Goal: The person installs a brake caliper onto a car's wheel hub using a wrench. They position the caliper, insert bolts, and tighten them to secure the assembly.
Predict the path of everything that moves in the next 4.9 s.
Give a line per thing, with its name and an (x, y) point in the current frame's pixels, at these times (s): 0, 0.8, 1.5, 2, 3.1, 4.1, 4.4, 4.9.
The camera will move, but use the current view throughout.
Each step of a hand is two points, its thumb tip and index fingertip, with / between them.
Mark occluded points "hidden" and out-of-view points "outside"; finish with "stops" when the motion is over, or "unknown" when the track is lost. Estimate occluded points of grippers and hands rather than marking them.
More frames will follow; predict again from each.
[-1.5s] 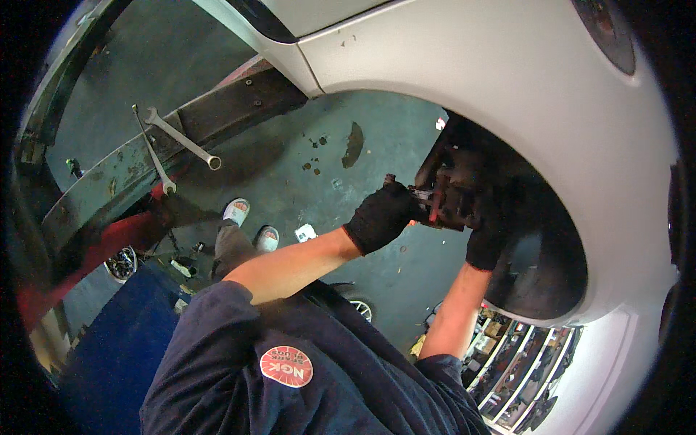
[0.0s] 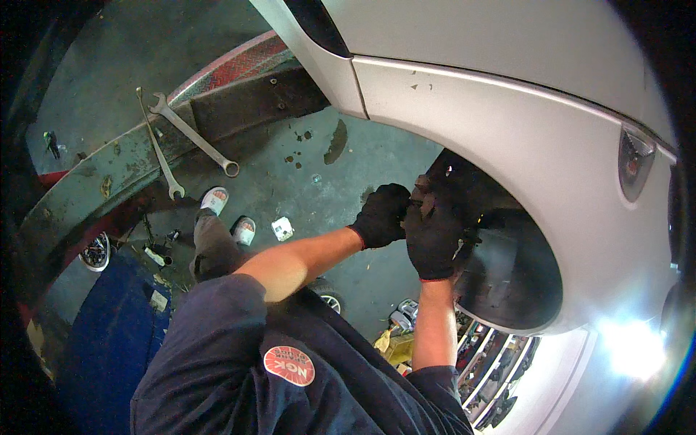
red brake caliper: (426, 199) (424, 217) (427, 218) (415, 220) (410, 218) (416, 211) stops
left hand: (413, 224)/(408, 208) (413, 228)/(407, 208) (414, 227)/(408, 203) (412, 233)/(411, 189) (399, 230)/(397, 186) (393, 183)/(402, 190) (391, 184)/(401, 192) (389, 190)/(400, 192)
right hand: (418, 204)/(422, 183) (412, 203)/(416, 184) (404, 188)/(416, 190) (396, 186)/(419, 191) (391, 187)/(418, 192) (429, 218)/(448, 200) (416, 215)/(447, 200) (406, 222)/(449, 198)

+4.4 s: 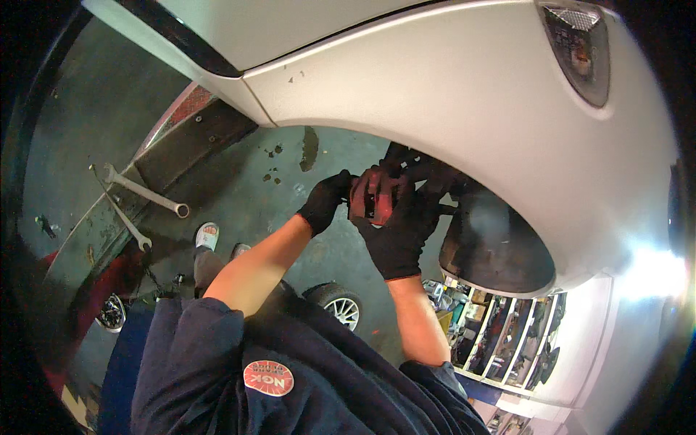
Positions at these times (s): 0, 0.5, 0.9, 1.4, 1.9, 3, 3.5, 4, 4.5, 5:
left hand: (347, 177)/(361, 181) (347, 183)/(361, 182) (356, 187)/(366, 185) (355, 183)/(365, 186) (357, 188)/(366, 187) (203, 235)/(192, 218) (124, 211)/(120, 202) (237, 272)/(231, 252) (348, 173)/(357, 170) (367, 186)/(371, 182)
right hand: (371, 202)/(398, 178) (365, 212)/(399, 175) (367, 223)/(403, 177) (291, 273)/(300, 266) (330, 220)/(341, 213) (363, 197)/(386, 159) (365, 206)/(390, 152) (369, 202)/(392, 171) (369, 201)/(387, 166) (369, 203)/(384, 169)

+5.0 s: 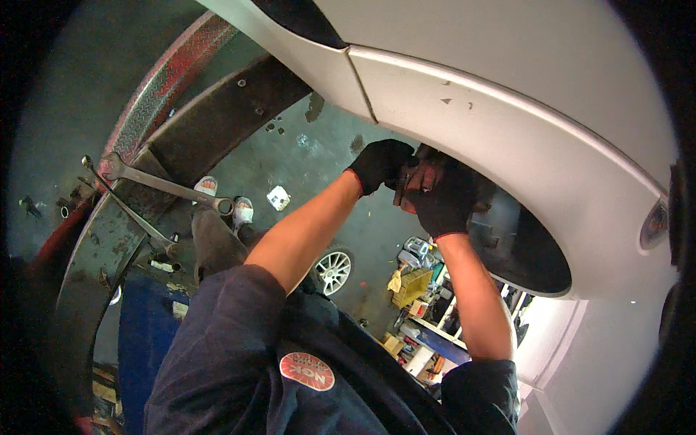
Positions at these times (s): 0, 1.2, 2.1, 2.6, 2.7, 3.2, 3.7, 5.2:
left hand: (408, 169)/(410, 164) (418, 168)/(419, 168) (417, 161)/(421, 163) (424, 158)/(420, 161) (423, 158)/(420, 163) (421, 164)/(407, 164) (416, 160)/(408, 161) (389, 178)/(406, 168)
right hand: (412, 190)/(434, 161) (412, 193)/(436, 159) (410, 194)/(433, 161) (414, 195)/(435, 158) (413, 197)/(435, 159) (416, 196)/(435, 159) (416, 192)/(434, 161) (418, 172)/(449, 137)

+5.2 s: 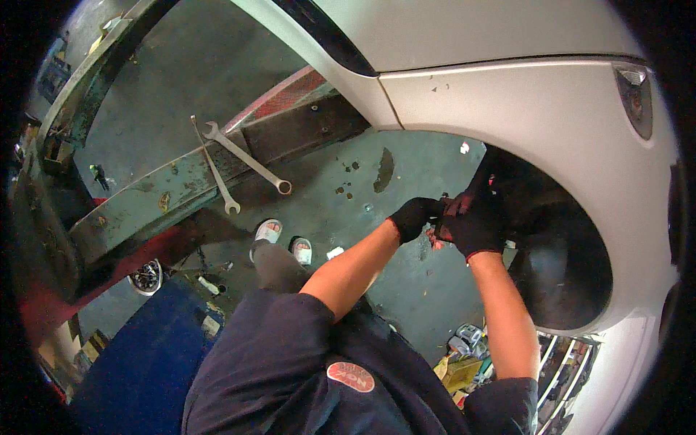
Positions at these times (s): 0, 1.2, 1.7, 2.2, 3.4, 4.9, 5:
red brake caliper: (454, 213) (464, 222) stops
large combination wrench: (248, 160) (248, 160) (248, 160) (248, 159) (391, 201) (396, 200) (396, 198)
slim combination wrench: (214, 169) (214, 169) (328, 173) (464, 186) (464, 189) (417, 165) (421, 166)
left hand: (435, 220)/(451, 210) (228, 208)/(238, 206) (277, 265)/(265, 235) (281, 174)/(288, 171) (379, 211)/(374, 210) (385, 205)/(385, 207) (386, 203)/(387, 204)
right hand: (459, 207)/(483, 169) (247, 216)/(235, 189) (321, 228)/(310, 205) (474, 189)/(469, 179) (479, 176)/(473, 175) (411, 176)/(421, 181) (414, 176)/(424, 182)

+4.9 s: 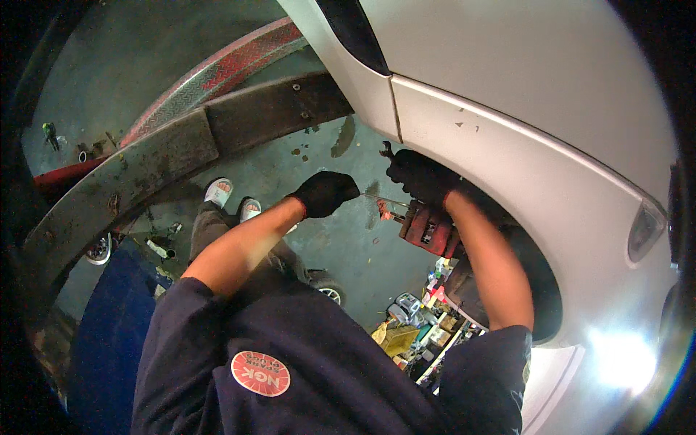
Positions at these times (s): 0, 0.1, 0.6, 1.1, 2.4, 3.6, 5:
large combination wrench: (367, 196) (367, 193) (378, 195) (384, 197) (404, 202) (413, 202) (412, 205)
slim combination wrench: (394, 160) (397, 161) (372, 166) (386, 142) (370, 171) hidden hidden
left hand: (351, 194)/(351, 193) (353, 191)/(353, 190) (366, 191)/(363, 187) (372, 200)/(369, 192) (376, 194)/(375, 186) (406, 205)/(401, 203) (405, 205)/(403, 205)
right hand: (386, 172)/(394, 177) (389, 171)/(396, 178) (377, 182)/(386, 181) (391, 166)/(395, 165) (376, 187)/(384, 182) (471, 191)/(460, 196) (465, 191)/(455, 194)

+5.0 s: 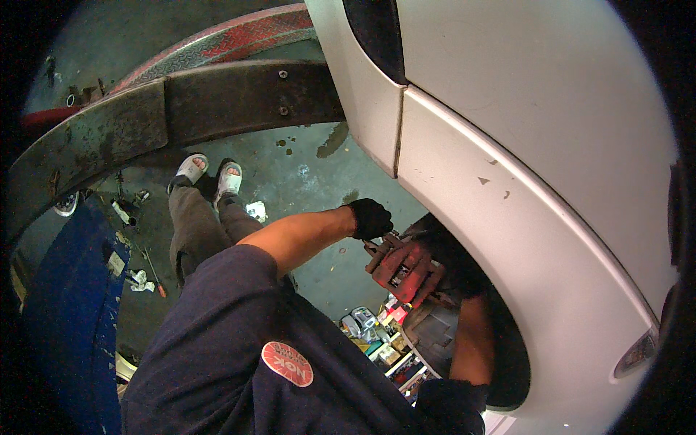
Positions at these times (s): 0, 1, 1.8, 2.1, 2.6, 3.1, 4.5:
large combination wrench: (388, 235) (389, 235) (390, 235) (390, 235) (344, 219) (359, 225) (374, 229)
slim combination wrench: hidden hidden hidden hidden (345, 180) (373, 153) hidden
left hand: (381, 231)/(379, 229) (382, 232)/(380, 229) (381, 230)/(379, 228) (380, 232)/(380, 228) (328, 216)/(323, 205) (341, 223)/(338, 215) (368, 229)/(361, 223)
right hand: (452, 234)/(438, 234) (450, 222)/(438, 221) (443, 232)/(432, 229) (429, 231)/(422, 228) (342, 204)/(345, 193) (368, 170)/(364, 159) (424, 244)/(415, 238)

